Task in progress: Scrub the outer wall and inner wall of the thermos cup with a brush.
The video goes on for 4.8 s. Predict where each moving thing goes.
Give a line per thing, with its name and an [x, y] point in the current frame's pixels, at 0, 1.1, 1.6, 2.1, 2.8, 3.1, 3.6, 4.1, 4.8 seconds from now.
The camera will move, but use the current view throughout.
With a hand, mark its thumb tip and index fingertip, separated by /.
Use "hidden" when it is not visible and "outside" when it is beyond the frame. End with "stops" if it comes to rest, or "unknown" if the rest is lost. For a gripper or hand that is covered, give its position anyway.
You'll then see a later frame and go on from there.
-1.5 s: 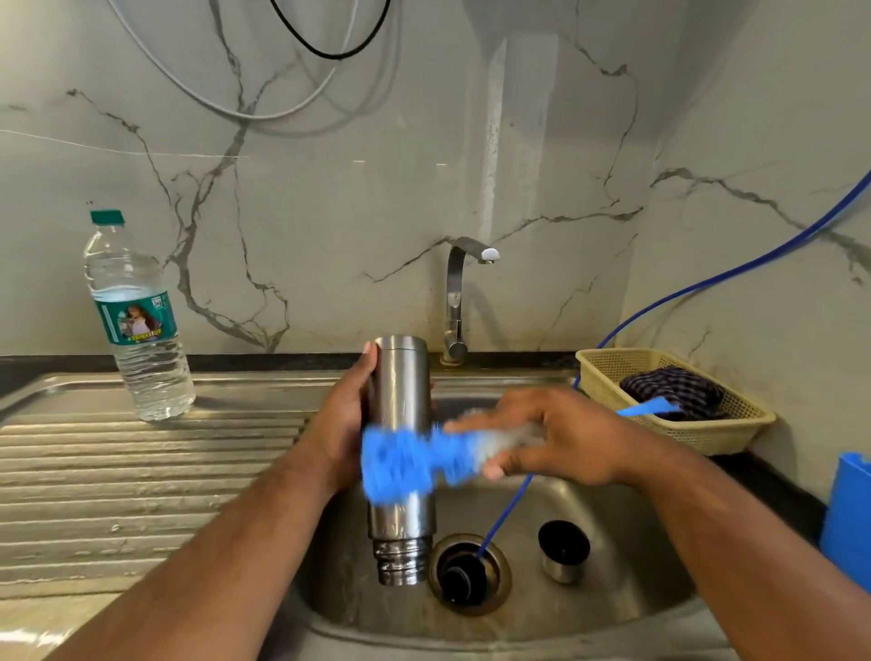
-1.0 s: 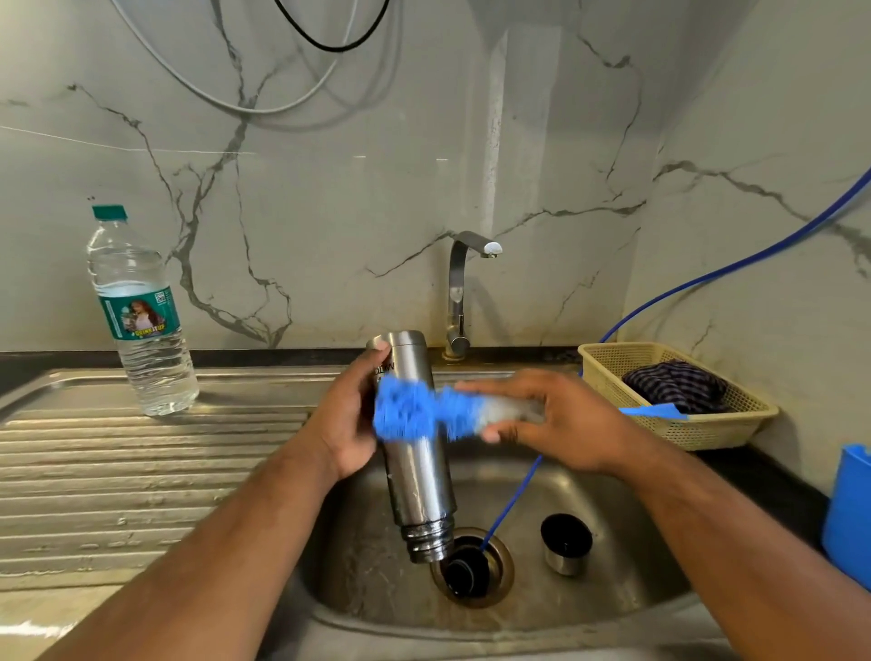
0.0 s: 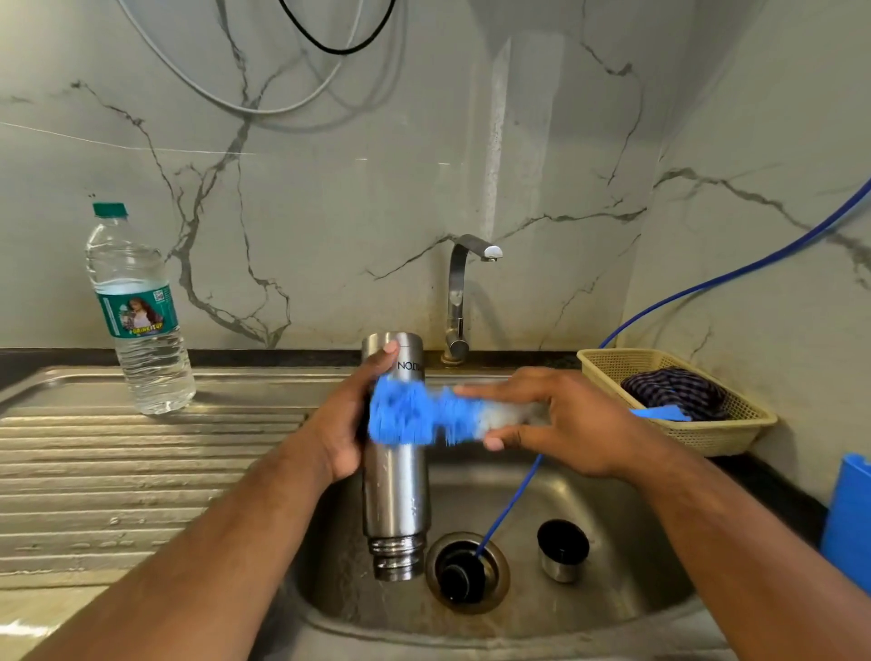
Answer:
stainless steel thermos: [395, 457] [397, 440] [397, 452] [399, 458] [409, 460] [408, 456] [424, 444] [401, 449] [400, 451]
blue and white bottle brush: [510, 416] [507, 408] [511, 402] [509, 417] [512, 402] [506, 431] [516, 405] [519, 381] [514, 385]
left hand: [413, 354]/[422, 380] [358, 337]/[403, 367] [367, 337]/[418, 375] [383, 349]/[420, 378] [403, 358]/[423, 377] [412, 355]/[420, 376] [385, 361]/[409, 362] [370, 329]/[421, 360] [370, 333]/[422, 364]
right hand: [485, 439]/[461, 384] [481, 425]/[463, 367] [482, 413]/[466, 358] [476, 436]/[455, 377] [483, 424]/[457, 373] [482, 458]/[444, 413] [482, 422]/[461, 369] [481, 380]/[479, 328] [476, 393]/[468, 336]

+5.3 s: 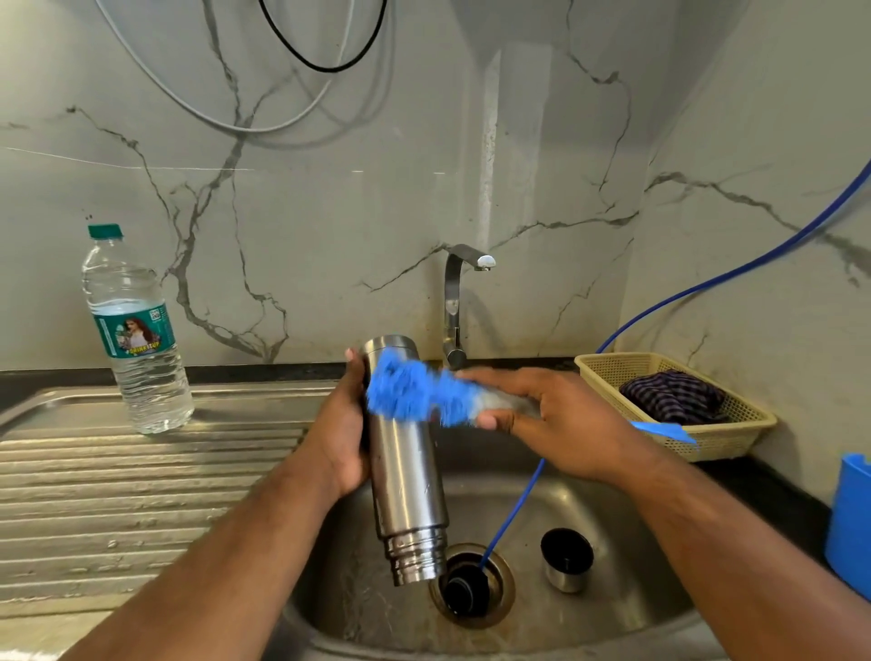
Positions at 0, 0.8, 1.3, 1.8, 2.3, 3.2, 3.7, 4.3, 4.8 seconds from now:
stainless steel thermos: [404, 459] [405, 442] [398, 435] [397, 442] [411, 449] [404, 466] [386, 467] [382, 459] [384, 459]
blue and white bottle brush: [509, 405] [523, 406] [540, 401] [511, 418] [510, 400] [515, 421] [500, 432] [488, 434] [490, 425]
left hand: [354, 346]/[411, 372] [452, 434]/[430, 382] [446, 441]/[424, 377] [445, 438]/[428, 394] [359, 333]/[400, 363] [386, 356]/[389, 380] [356, 340]/[375, 377] [344, 342]/[380, 372] [344, 342]/[384, 375]
right hand: [478, 414]/[462, 363] [480, 401]/[470, 360] [496, 400]/[487, 364] [472, 424]/[453, 380] [474, 408]/[464, 354] [478, 443]/[449, 391] [472, 455]/[439, 404] [464, 457]/[429, 408] [464, 448]/[435, 389]

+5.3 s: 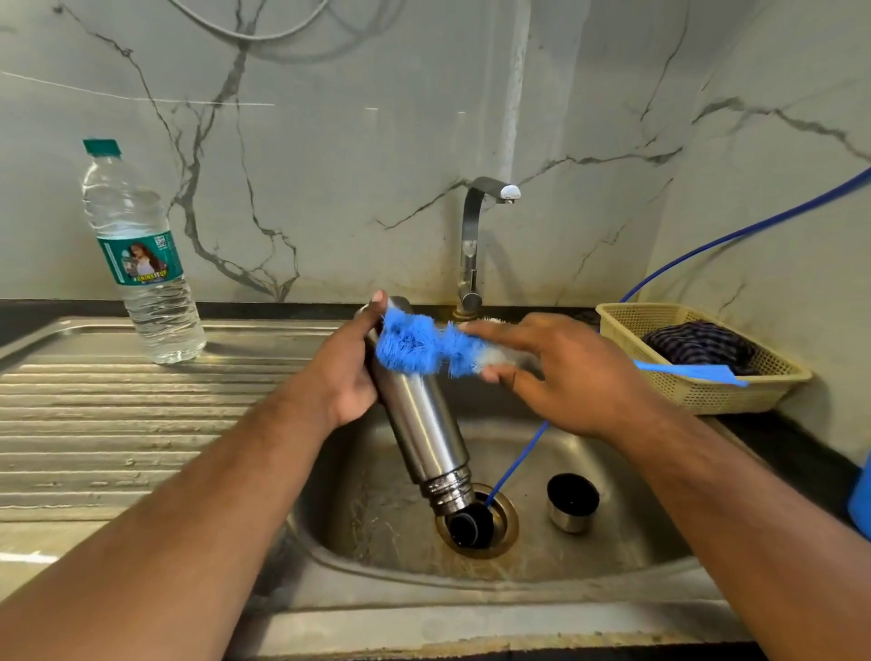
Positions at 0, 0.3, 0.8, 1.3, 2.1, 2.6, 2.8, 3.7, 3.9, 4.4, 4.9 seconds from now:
stainless steel thermos: [416, 405] [418, 407] [397, 405] [408, 394] [386, 372] [347, 352] [363, 330] [499, 360] [483, 357] [457, 363] [464, 371]
blue and white bottle brush: [520, 358] [517, 368] [505, 380] [507, 382] [523, 400] [564, 343] [533, 301] [624, 257] [592, 258] [582, 280] [575, 285]
left hand: [390, 299]/[408, 322] [393, 309]/[404, 325] [381, 288]/[399, 319] [369, 274]/[391, 311] [352, 275]/[353, 313] [287, 268]/[310, 300] [282, 269]/[309, 295] [550, 417]/[507, 301] [533, 380]/[486, 288] [503, 358]/[472, 311] [520, 352]/[477, 310]
right hand: [485, 373]/[463, 318] [482, 386]/[455, 335] [478, 398]/[448, 347] [483, 400]/[450, 349] [504, 425]/[461, 378] [530, 360]/[502, 318] [485, 330]/[502, 250] [563, 261]/[606, 184] [557, 262]/[554, 193] [553, 279]/[533, 235] [528, 288]/[536, 229]

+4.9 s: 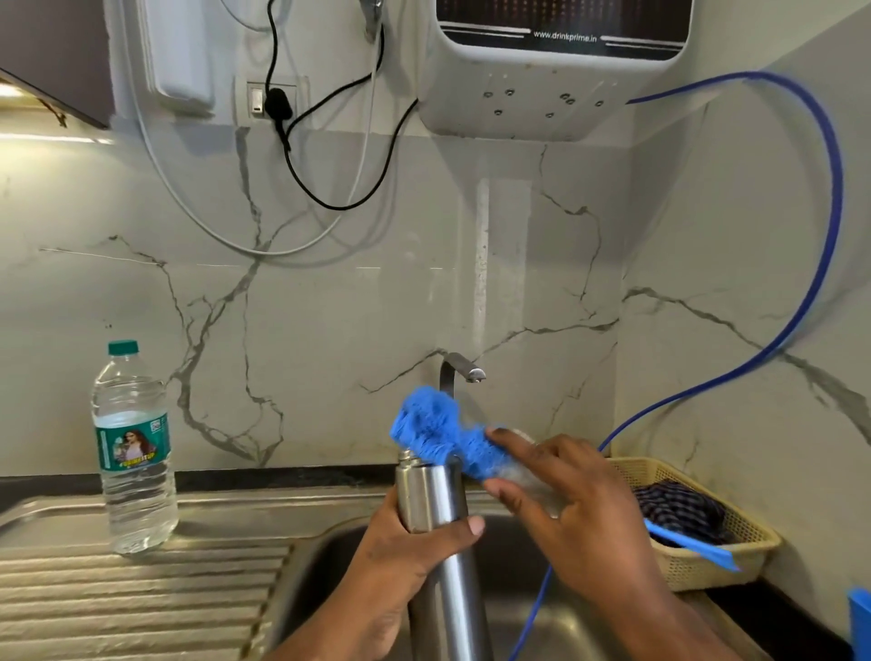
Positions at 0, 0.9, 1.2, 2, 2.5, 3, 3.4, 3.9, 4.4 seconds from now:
stainless steel thermos: [441, 562] [433, 547] [432, 540] [432, 550] [432, 553] [413, 562] [404, 557] [416, 559] [416, 559]
blue and white bottle brush: [533, 477] [539, 487] [539, 491] [525, 490] [535, 481] [533, 461] [543, 462] [526, 470] [527, 459]
left hand: [493, 541]/[452, 491] [465, 478]/[430, 461] [434, 462]/[439, 450] [408, 446]/[435, 457] [456, 474]/[428, 456] [453, 479]/[419, 452] [452, 491]/[419, 454] [464, 497]/[444, 458] [440, 484]/[440, 460]
right hand: [493, 481]/[495, 424] [489, 487]/[491, 425] [488, 489]/[492, 428] [475, 500]/[480, 429] [492, 481]/[491, 427] [508, 481]/[486, 436] [517, 478]/[495, 439] [499, 488]/[467, 456] [507, 484]/[481, 450]

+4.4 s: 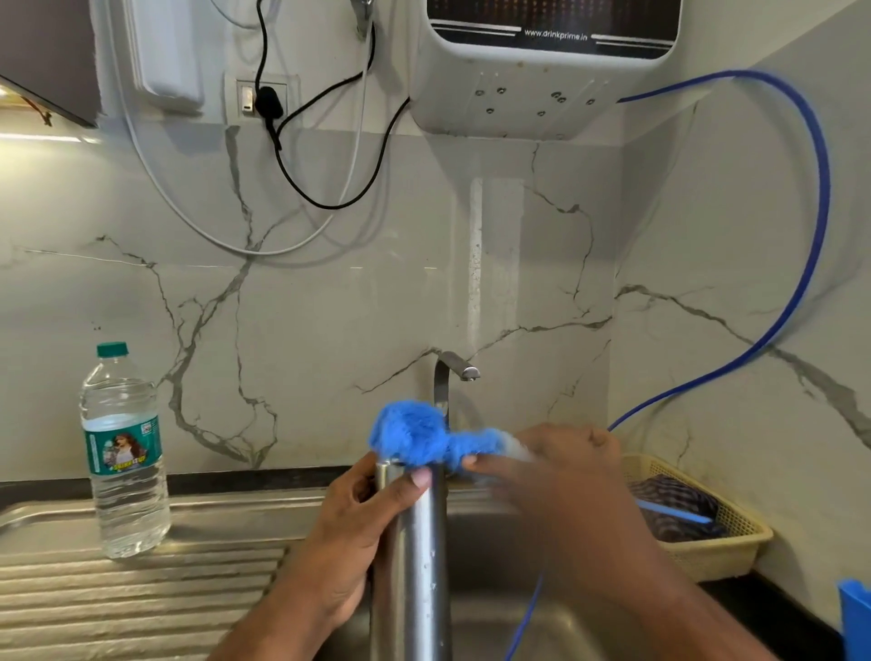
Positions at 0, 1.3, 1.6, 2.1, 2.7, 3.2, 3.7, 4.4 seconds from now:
stainless steel thermos: [411, 559] [406, 551] [410, 546] [400, 541] [400, 547] [403, 542] [402, 541] [400, 535]
blue and white bottle brush: [521, 457] [510, 470] [507, 469] [522, 473] [510, 480] [507, 485] [507, 490] [503, 490]
left hand: [435, 483]/[435, 459] [407, 454]/[417, 441] [413, 445]/[414, 447] [404, 440]/[411, 445] [419, 462]/[413, 444] [402, 442]/[430, 465] [385, 428]/[426, 460] [375, 424]/[429, 449]
right hand: [502, 482]/[476, 448] [489, 489]/[470, 446] [485, 495]/[466, 450] [501, 485]/[483, 440] [486, 488]/[474, 445] [487, 495]/[475, 444] [481, 497]/[475, 443] [481, 498]/[475, 441]

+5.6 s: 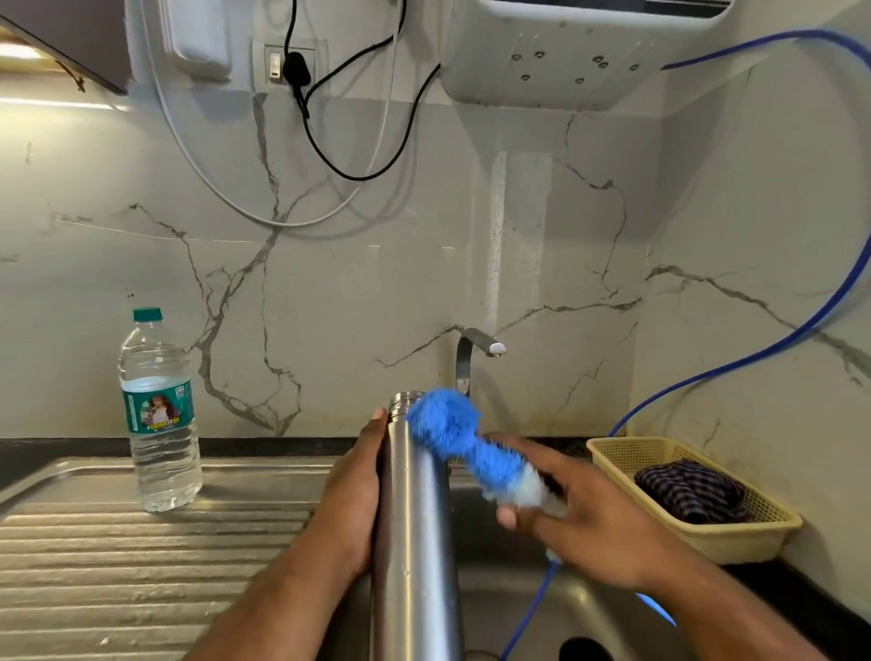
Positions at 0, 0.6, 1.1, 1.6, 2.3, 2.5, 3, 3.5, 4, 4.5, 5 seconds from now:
stainless steel thermos: [415, 534] [412, 548] [411, 531] [394, 528] [358, 489] [362, 500] [391, 506] [398, 511] [396, 508] [381, 514] [390, 480]
blue and white bottle brush: [533, 493] [547, 555] [548, 576] [562, 549] [586, 467] [593, 497] [576, 515] [555, 502] [502, 486] [480, 480] [497, 495]
left hand: [390, 405]/[427, 444] [383, 406]/[413, 438] [372, 399]/[398, 439] [358, 423]/[369, 460] [442, 483]/[418, 415] [448, 515]/[444, 442] [471, 551]/[482, 469] [489, 561]/[494, 472] [480, 537]/[483, 461] [461, 530]/[462, 458] [467, 538]/[478, 465]
right hand: [499, 513]/[478, 436] [518, 584]/[461, 513] [521, 603]/[458, 537] [530, 576]/[482, 523] [553, 480]/[525, 418] [559, 515]/[517, 462] [537, 555]/[533, 458] [564, 508]/[575, 517] [543, 477]/[556, 475] [535, 504]/[519, 487] [524, 556]/[546, 550]

